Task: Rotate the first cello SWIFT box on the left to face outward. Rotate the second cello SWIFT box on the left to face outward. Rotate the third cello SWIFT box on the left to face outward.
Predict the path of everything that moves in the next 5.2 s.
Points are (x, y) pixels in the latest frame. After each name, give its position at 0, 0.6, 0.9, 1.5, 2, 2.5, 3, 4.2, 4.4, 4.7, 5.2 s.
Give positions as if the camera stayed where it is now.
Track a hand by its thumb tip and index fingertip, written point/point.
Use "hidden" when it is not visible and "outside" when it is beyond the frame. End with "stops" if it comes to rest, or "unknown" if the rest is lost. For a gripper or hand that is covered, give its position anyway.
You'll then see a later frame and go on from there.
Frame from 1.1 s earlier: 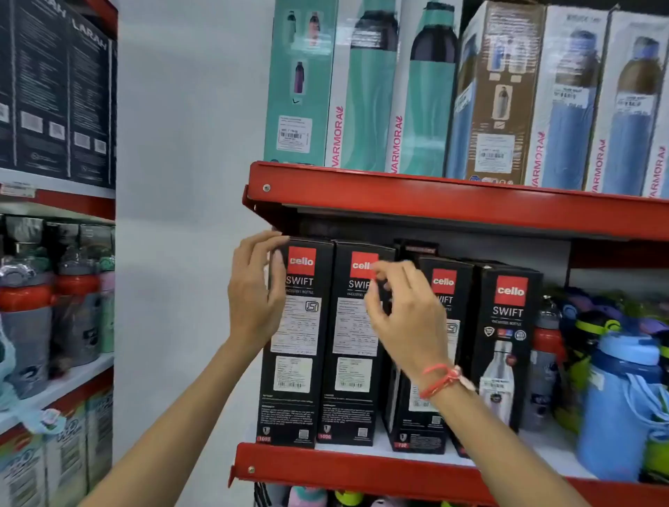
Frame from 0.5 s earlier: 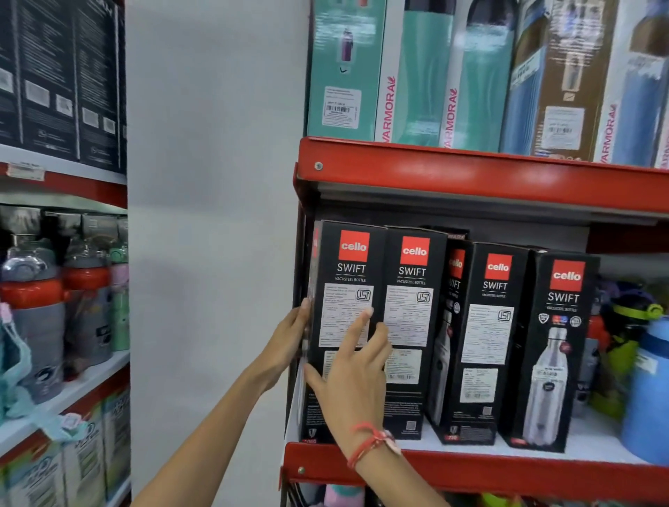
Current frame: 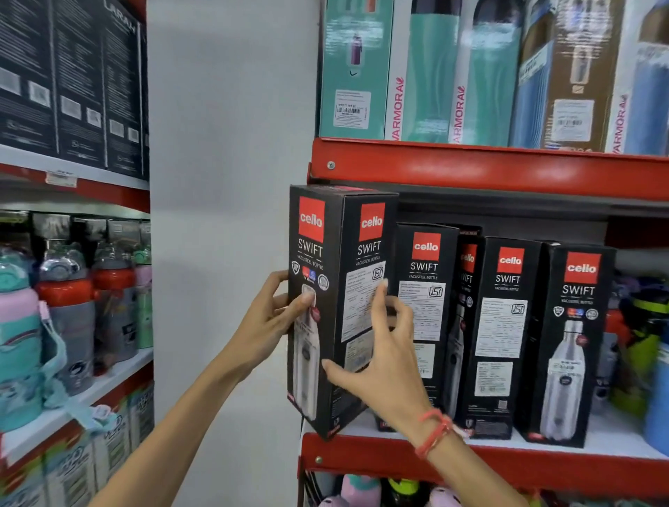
black cello SWIFT bottle box: (337, 308) (353, 307) (349, 323) stops
black cello SWIFT bottle box: (420, 324) (420, 324) (420, 324) (420, 324) (427, 329) (479, 314) (450, 296) (431, 327) stops
black cello SWIFT bottle box: (498, 338) (498, 338) (498, 338) (498, 338) (498, 338) (498, 338) (498, 338) (506, 336) (541, 320) (531, 335) (503, 322)
left hand: (310, 295)/(306, 276) (338, 320)/(316, 258) (338, 326)/(320, 271) (338, 330)/(321, 291) (345, 335)/(322, 293) (452, 389)/(408, 287) (435, 350)/(398, 273) (454, 347)/(434, 290) (513, 350)/(454, 280) (560, 377)/(491, 279) (512, 351)/(479, 276)
right hand: (319, 363)/(388, 276) (346, 338)/(377, 267) (352, 339)/(381, 280) (375, 311)/(397, 285) (386, 330)/(465, 281) (470, 376)/(557, 273) (453, 321)/(494, 229) (474, 333)/(534, 279) (511, 320)/(592, 252) (562, 343)/(585, 258) (504, 323)/(527, 264)

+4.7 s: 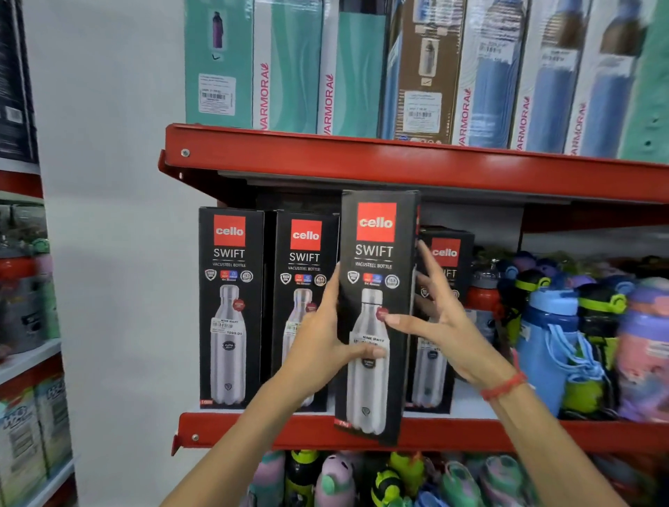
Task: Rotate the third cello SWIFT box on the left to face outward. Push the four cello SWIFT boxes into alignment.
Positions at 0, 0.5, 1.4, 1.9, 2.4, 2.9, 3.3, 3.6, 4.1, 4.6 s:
left hand: (389, 351)/(346, 263) (379, 328)/(343, 260) (268, 318)/(262, 294) (173, 334)/(195, 314) (168, 357)/(187, 327) (277, 360)/(266, 341) (247, 365)/(265, 343) (268, 369)/(270, 347) (362, 348)/(349, 337) (346, 366)/(359, 356)
right hand: (387, 321)/(421, 243) (377, 303)/(400, 248) (300, 305)/(300, 275) (227, 338)/(263, 315) (233, 358)/(259, 330) (313, 355)/(335, 333) (319, 364)/(335, 335) (331, 366)/(336, 341) (381, 353)/(398, 336) (394, 375)/(402, 350)

